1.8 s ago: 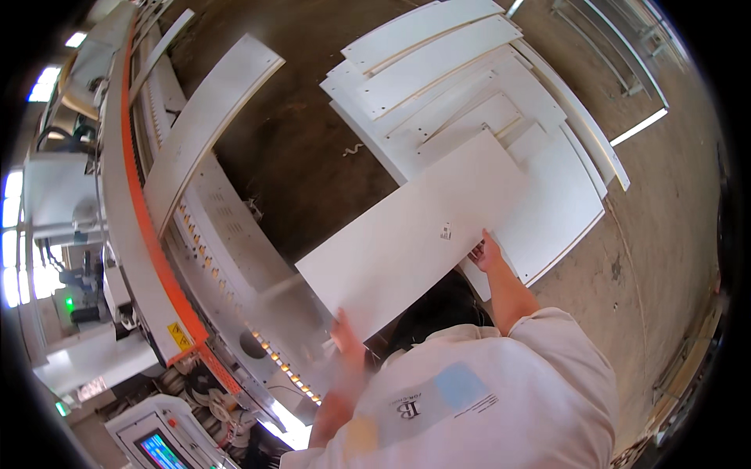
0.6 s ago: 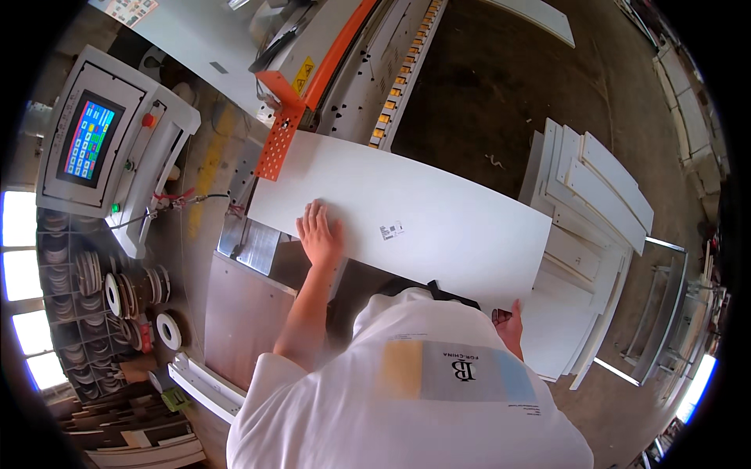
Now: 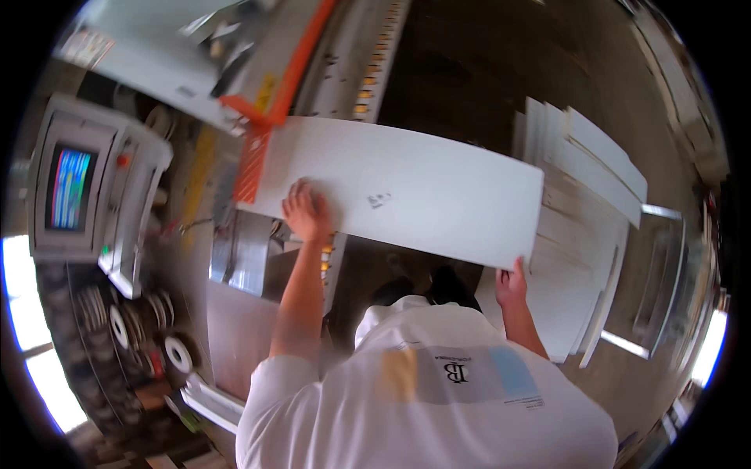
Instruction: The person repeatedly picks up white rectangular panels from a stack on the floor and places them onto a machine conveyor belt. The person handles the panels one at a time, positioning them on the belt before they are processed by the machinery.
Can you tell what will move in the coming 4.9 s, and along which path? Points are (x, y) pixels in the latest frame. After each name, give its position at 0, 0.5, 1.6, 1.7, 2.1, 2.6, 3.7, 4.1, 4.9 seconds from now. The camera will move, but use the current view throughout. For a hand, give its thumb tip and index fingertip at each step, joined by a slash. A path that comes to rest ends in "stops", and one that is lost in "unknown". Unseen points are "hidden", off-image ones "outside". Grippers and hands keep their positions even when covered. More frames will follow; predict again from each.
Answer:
large wide white panel: (393, 188) (449, 54) (449, 54) (449, 54) (449, 54) (449, 54) (449, 54) (449, 54) hidden
narrow white drilled strip: hidden (580, 252) (583, 257) (586, 255) (536, 278) (378, 403) (247, 409) stops
left hand: (319, 196)/(308, 185) (402, 205)/(403, 202) (446, 304)/(442, 301) (443, 305)/(441, 303) (441, 295)/(446, 279) (357, 389)/(343, 386) (272, 408)/(261, 405) (273, 406)/(262, 404) (401, 334)/(401, 325)
right hand: (520, 258)/(511, 252) (518, 236)/(509, 237) (555, 270)/(551, 273) (561, 273)/(557, 268) (563, 315)/(531, 297) (511, 317)/(459, 343) (441, 318)/(438, 316) (469, 314)/(467, 308) (494, 288)/(491, 290)

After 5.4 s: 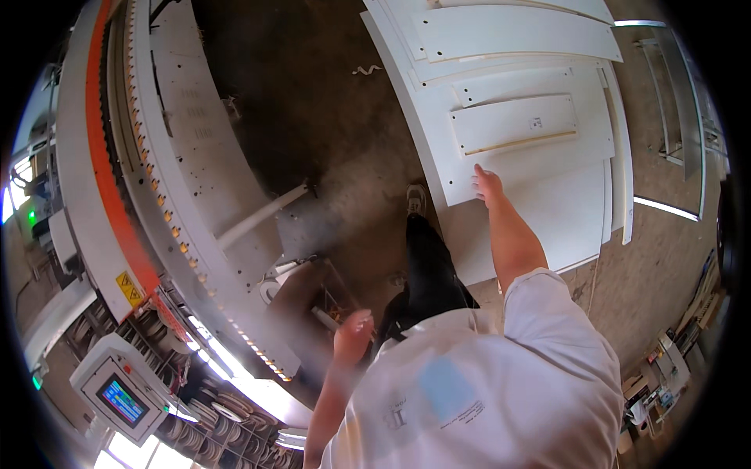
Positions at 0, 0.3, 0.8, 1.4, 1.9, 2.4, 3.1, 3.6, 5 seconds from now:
short white grooved panel: (514, 123) (511, 122) (506, 155) (444, 236) (318, 309) (220, 324) (189, 333) (171, 264) (48, 169)
long white panel with corner holes: (516, 35) (516, 35) (516, 35) (516, 35) (516, 35) (516, 35) (516, 35) (516, 35) (481, 34)
left hand: (371, 322)/(367, 314) (374, 324)/(372, 318) (380, 311)/(377, 305) (401, 253)/(399, 251) (291, 323)/(298, 314) (229, 319)/(226, 313) (217, 301)/(211, 306) (197, 260)/(189, 267) (325, 216)/(326, 207)
right hand: (475, 165)/(473, 175) (477, 153)/(474, 165) (472, 205)/(468, 208) (414, 261)/(410, 274) (448, 179)/(445, 189) (301, 230)/(307, 222) (270, 260)/(279, 245) (383, 188)/(390, 189) (429, 95)/(420, 100)

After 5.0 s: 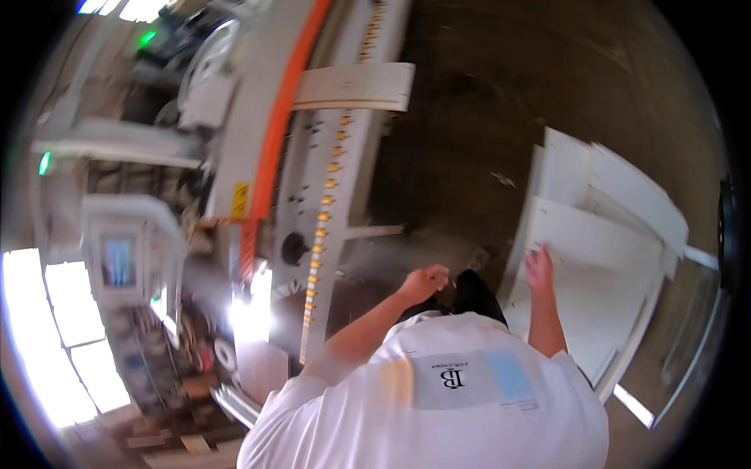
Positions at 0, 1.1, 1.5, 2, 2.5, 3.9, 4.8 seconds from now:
long white panel with corner holes: (598, 234) (393, 302) (349, 290) (330, 285) (341, 242) outside outside
left hand: (446, 280)/(447, 273) (285, 289)/(301, 280) (295, 285)/(300, 277) (302, 278)/(287, 274) (305, 240)/(292, 235) (158, 259)/(154, 251) (366, 299)/(370, 293)
right hand: (544, 246)/(536, 244) (578, 280)/(572, 283) (516, 295)/(505, 290) (465, 316)/(479, 310) (480, 266)/(491, 263) (498, 297)/(509, 286) (485, 311)/(490, 310)

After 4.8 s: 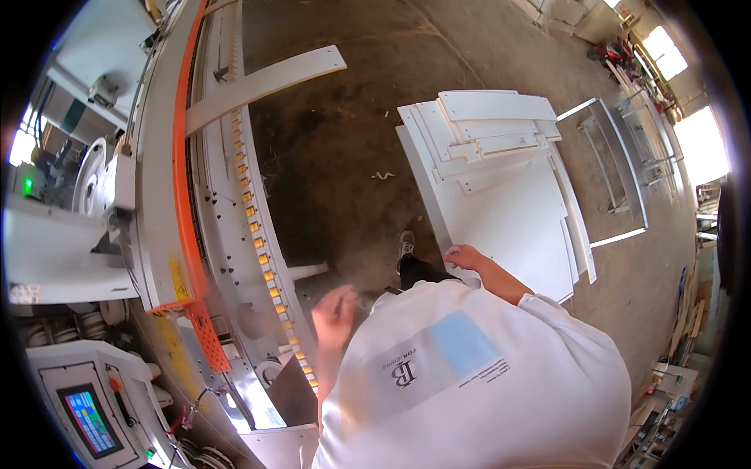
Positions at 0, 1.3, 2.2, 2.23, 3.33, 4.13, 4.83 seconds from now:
small narrow white grooved panel: (507, 144) (517, 129) (396, 247) (392, 252) (254, 365) (248, 258) (382, 47)
left hand: (348, 295)/(347, 290) (391, 276)/(386, 272) (388, 261)/(368, 240) (386, 265)/(366, 245) (266, 337)/(253, 351) (237, 281)/(223, 293) (371, 268)/(367, 263)
right hand: (445, 259)/(448, 259) (508, 164)/(505, 168) (436, 179)/(437, 179) (428, 182)/(428, 181) (414, 236)/(408, 228) (450, 242)/(450, 237) (470, 189)/(470, 193)

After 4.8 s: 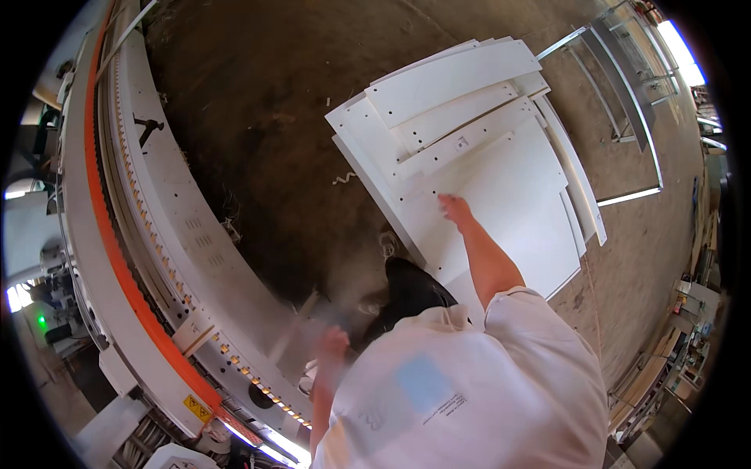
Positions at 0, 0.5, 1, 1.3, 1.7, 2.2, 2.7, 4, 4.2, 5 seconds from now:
narrow white drilled strip: (467, 141) (464, 143) (464, 144) (463, 144) (462, 139) (474, 147) (422, 238) outside outside outside
left hand: (340, 339)/(337, 330) (364, 363)/(355, 355) (366, 354)/(363, 349) (371, 361)/(370, 356) (380, 362)/(378, 356) (380, 359)/(379, 353) (403, 344)/(362, 333) outside outside (369, 416)/(365, 412)
right hand: (438, 198)/(440, 197) (454, 157)/(453, 160) (446, 157)/(450, 163) (453, 169)/(452, 172) (425, 166)/(426, 170) (431, 169)/(429, 165) (372, 343)/(367, 323) (370, 360)/(357, 353) (372, 357)/(360, 349) (412, 331)/(411, 318)

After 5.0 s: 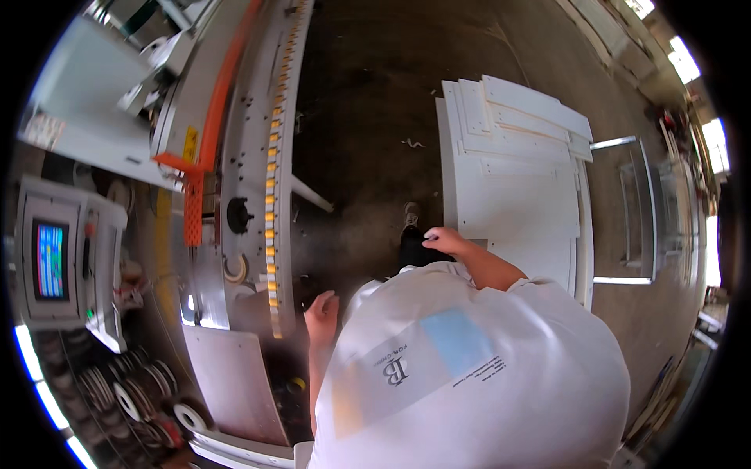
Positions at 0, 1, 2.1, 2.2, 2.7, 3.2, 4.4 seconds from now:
long white panel with corner holes: (537, 106) (531, 88) (474, 103) (467, 106) (389, 172) (326, 205) (313, 164)
left hand: (334, 300)/(332, 294) (385, 225)/(378, 224) (395, 173)/(398, 171) (387, 182)/(391, 172) (259, 241)/(273, 238) (239, 249)/(243, 241) (252, 195)/(237, 196)
right hand: (423, 245)/(426, 238) (484, 115)/(476, 117) (405, 188)/(405, 207) (413, 186)/(412, 202) (526, 138)/(524, 145) (473, 170)/(462, 173) (413, 163)/(418, 163)

